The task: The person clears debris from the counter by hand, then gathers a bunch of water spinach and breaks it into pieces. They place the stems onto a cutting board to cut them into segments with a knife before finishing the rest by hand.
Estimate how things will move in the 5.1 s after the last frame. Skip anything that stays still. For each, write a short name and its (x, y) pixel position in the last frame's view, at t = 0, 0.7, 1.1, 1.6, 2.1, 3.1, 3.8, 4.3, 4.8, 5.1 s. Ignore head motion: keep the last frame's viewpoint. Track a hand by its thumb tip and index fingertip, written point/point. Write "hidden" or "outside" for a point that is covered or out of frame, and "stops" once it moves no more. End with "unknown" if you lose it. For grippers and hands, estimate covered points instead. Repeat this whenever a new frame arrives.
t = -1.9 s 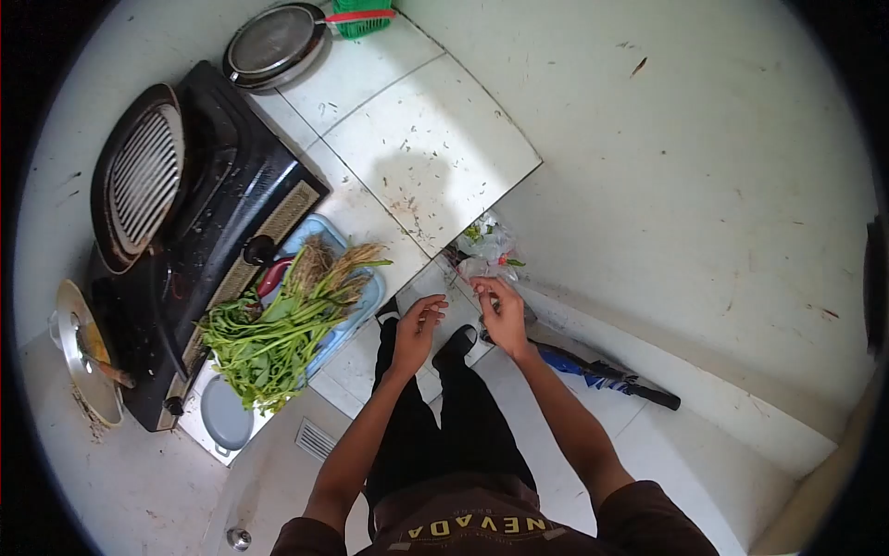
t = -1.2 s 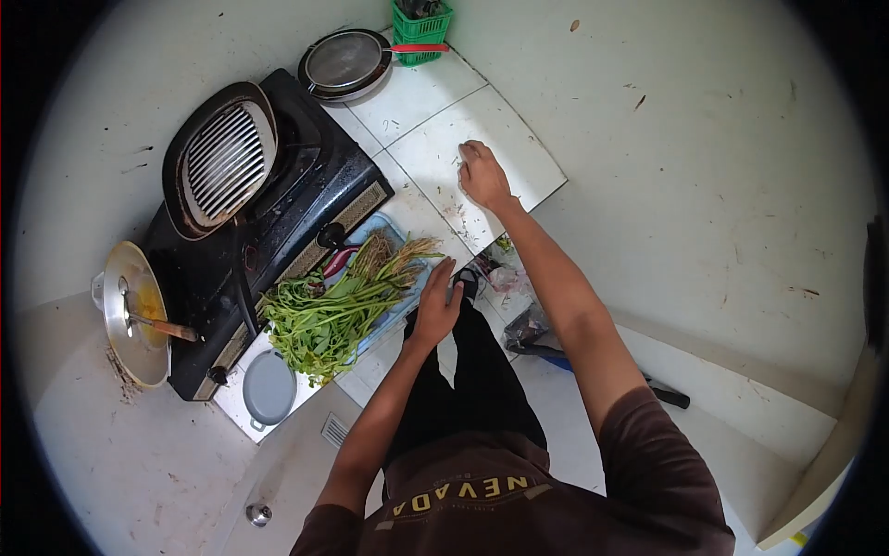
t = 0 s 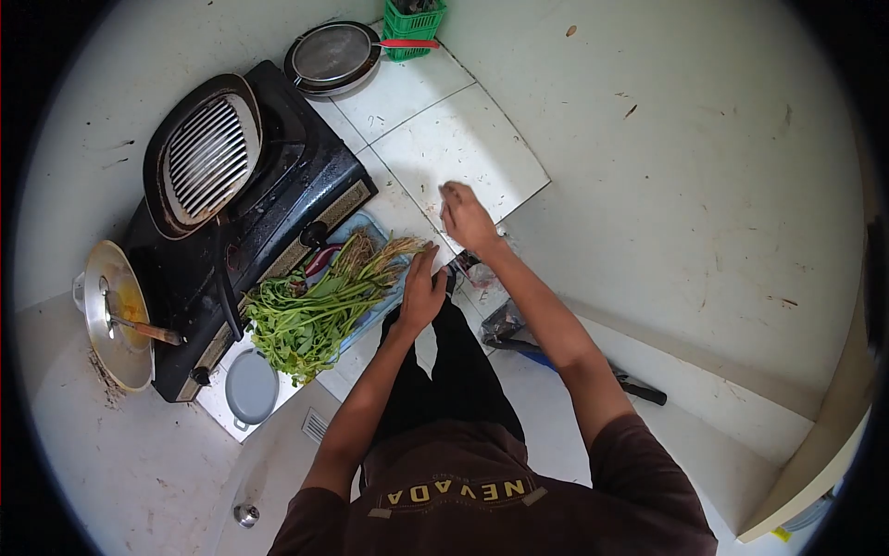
crumpled white tissue: (444, 193) (463, 195) (491, 206) (449, 233) (449, 226) (449, 211) (464, 239) (448, 234) (442, 256) (444, 255)
right hand: (447, 205)/(444, 187) (463, 201)/(464, 185) (494, 217)/(494, 200) (452, 244)/(450, 228) (432, 205)/(422, 191) (456, 223)/(449, 203) (465, 244)/(462, 227) (451, 238)/(446, 222) (452, 252)/(443, 239) (452, 250)/(443, 240)

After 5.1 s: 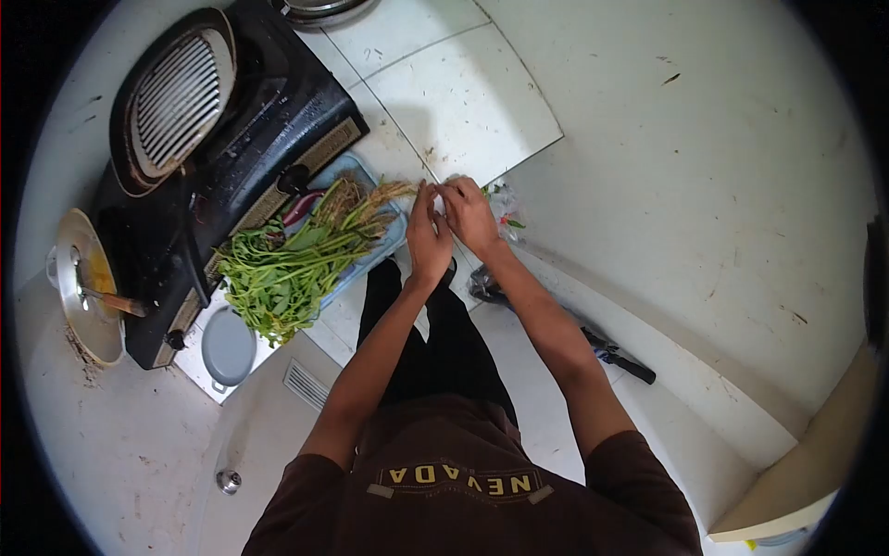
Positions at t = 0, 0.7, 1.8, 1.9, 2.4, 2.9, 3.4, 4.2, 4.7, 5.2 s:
crumpled white tissue: (439, 204) hidden (498, 178) (498, 178) (498, 178) (498, 178) (498, 178) hidden hidden hidden
clear plastic bag of scraps: (503, 211) (503, 211) (503, 211) (503, 211) (503, 211) (531, 183) (518, 186) (489, 204) stops
left hand: (435, 214)/(426, 184) (505, 222)/(506, 203) (474, 213)/(476, 208) (469, 213)/(472, 209) (468, 193)/(469, 189) (462, 174)/(465, 172) (465, 171)/(472, 172) (453, 193)/(461, 193) (414, 269)/(425, 266) (354, 327)/(368, 312)
right hand: (450, 201)/(441, 189) (510, 214)/(510, 208) (512, 212)/(508, 197) (512, 210)/(508, 195) (487, 196)/(484, 185) (470, 178)/(475, 173) (482, 188)/(481, 183) (489, 206)/(492, 198) (466, 288)/(461, 278) (432, 293)/(427, 285)

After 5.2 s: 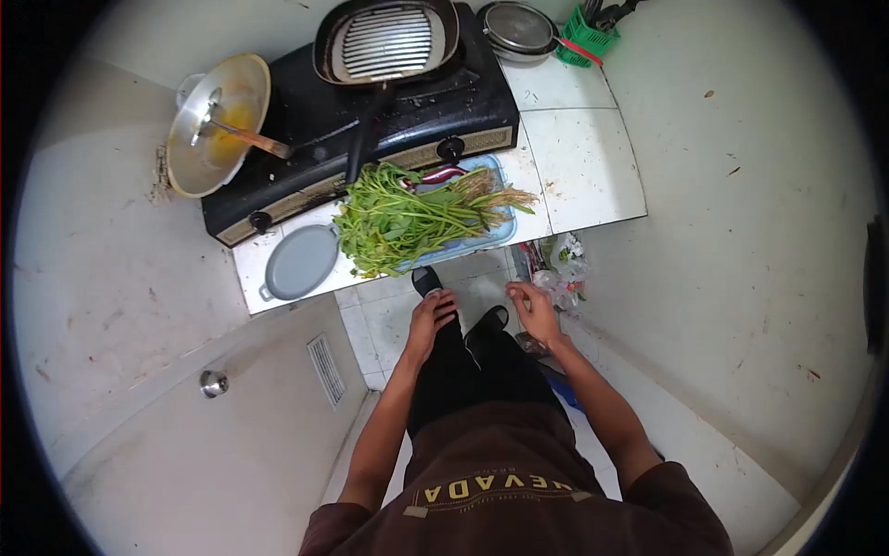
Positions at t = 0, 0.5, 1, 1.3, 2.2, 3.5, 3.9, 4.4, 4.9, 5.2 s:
bunch of water spinach: (414, 217) (414, 217) (414, 217) (406, 219) (408, 216) (567, 166) (571, 138) (574, 141) stops
left hand: (435, 294)/(449, 291) (432, 254)/(445, 254) (425, 252)/(435, 246) (415, 247)/(423, 242) (415, 241)/(419, 235) (557, 208)/(552, 172) (570, 158)/(562, 148) (575, 161)/(566, 158) (569, 171)/(556, 165) (572, 172)/(549, 160)
right hand: (514, 293)/(511, 287) (466, 249)/(472, 206) (442, 249)/(413, 194) (444, 239)/(418, 186) (448, 242)/(431, 197) (558, 208)/(590, 185) (566, 173)/(595, 155) (572, 180)/(598, 159) (582, 200)/(599, 175) (573, 203)/(584, 177)

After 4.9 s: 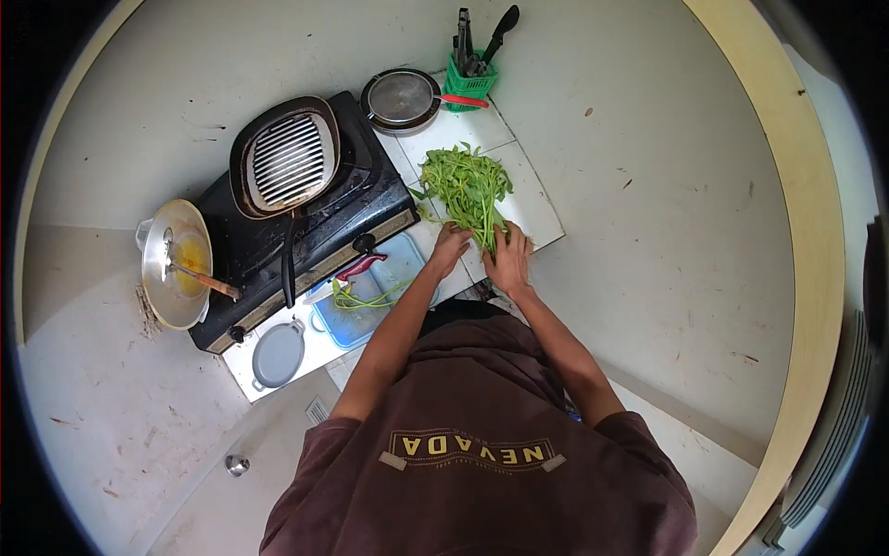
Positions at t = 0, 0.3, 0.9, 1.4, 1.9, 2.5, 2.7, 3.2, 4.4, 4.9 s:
long water spinach stem: hidden hidden (375, 293) (375, 293) (375, 293) (383, 289) (385, 287) (381, 283) (343, 328) (358, 305)
leafy water spinach sprig: (354, 300) (354, 300) (354, 300) (354, 300) (354, 300) (344, 284) (342, 280) (338, 285) (361, 316) (361, 316)
left hand: (471, 228)/(462, 221) (474, 228)/(454, 219) (455, 239)/(437, 232) (338, 313)/(343, 308) (340, 321)/(341, 312) (357, 291)/(357, 289) (350, 284)/(351, 283) (339, 283)/(340, 282) (330, 331)/(322, 317) (355, 318)/(356, 308)
right hand: (488, 251)/(498, 225) (479, 259)/(484, 232) (479, 258)/(481, 233) (394, 301)/(388, 286) (389, 304)/(386, 301) (386, 313)/(385, 310) (393, 313)/(392, 312) (403, 309)/(402, 307) (423, 283)/(418, 278) (382, 316)/(378, 311)

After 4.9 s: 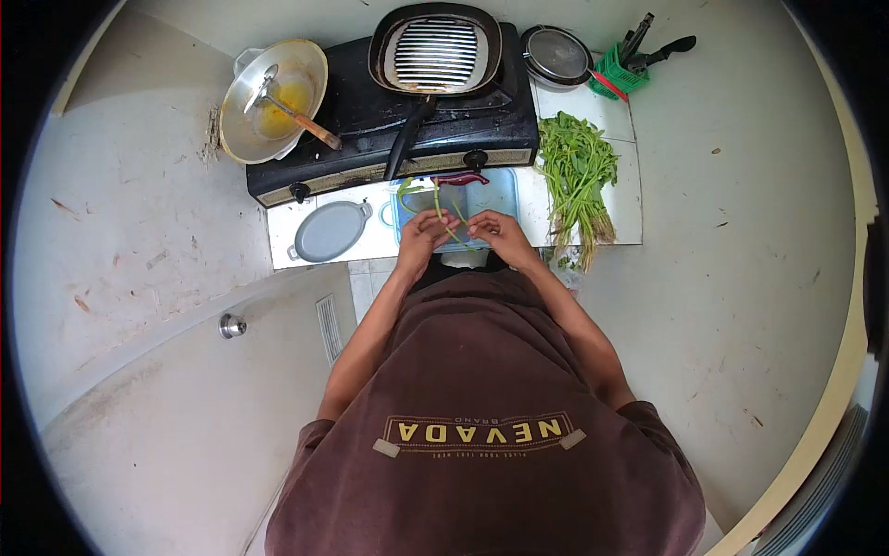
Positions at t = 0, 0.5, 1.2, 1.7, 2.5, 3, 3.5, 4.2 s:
long water spinach stem: (440, 214) (450, 206) (452, 203) (447, 203) (449, 203) (452, 207) (433, 198) (427, 193)
left hand: (444, 221)/(447, 212) (451, 207)/(459, 201) (453, 207)/(461, 212) (445, 209)/(452, 213) (449, 211)/(452, 213) (453, 213)/(456, 213) (443, 205)/(448, 205) (427, 200)/(437, 205)
right hand: (470, 231)/(467, 225) (486, 210)/(486, 199) (482, 207)/(480, 195) (475, 206)/(476, 200) (466, 211)/(468, 200) (468, 214)/(468, 210) (502, 201)/(502, 200) (513, 186)/(511, 176)

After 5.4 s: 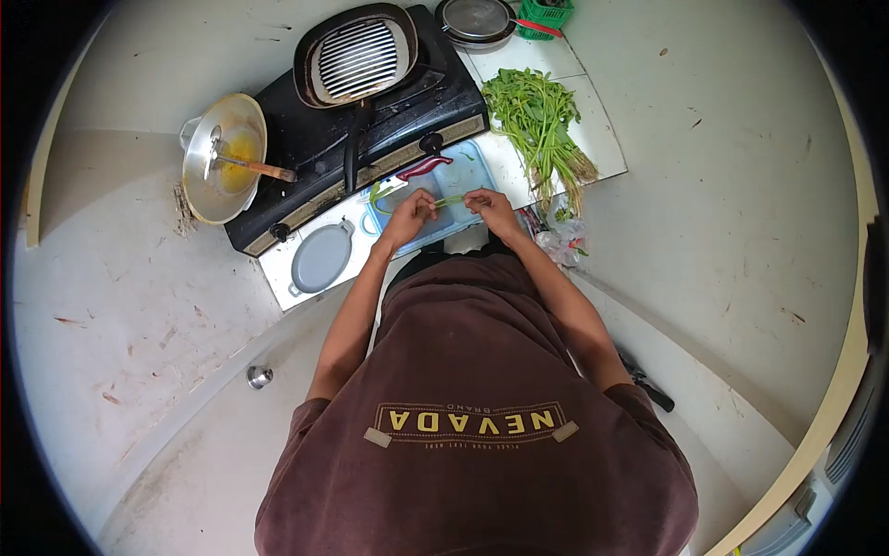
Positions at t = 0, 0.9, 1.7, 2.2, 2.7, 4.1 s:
long water spinach stem: (446, 202) (404, 224) hidden hidden hidden hidden
leafy water spinach sprig: (385, 199) (306, 223) (167, 279) (203, 257) (285, 161) (320, 124)
left hand: (431, 205)/(436, 204) (394, 226)/(394, 215) (406, 201)/(412, 196) (402, 197)/(404, 193) (388, 181)/(392, 175) (401, 169)/(407, 165)
right hand: (466, 203)/(464, 198) (433, 209)/(431, 205) (420, 195)/(421, 187) (411, 197)/(413, 196) (484, 179)/(484, 178) (470, 154)/(470, 144)

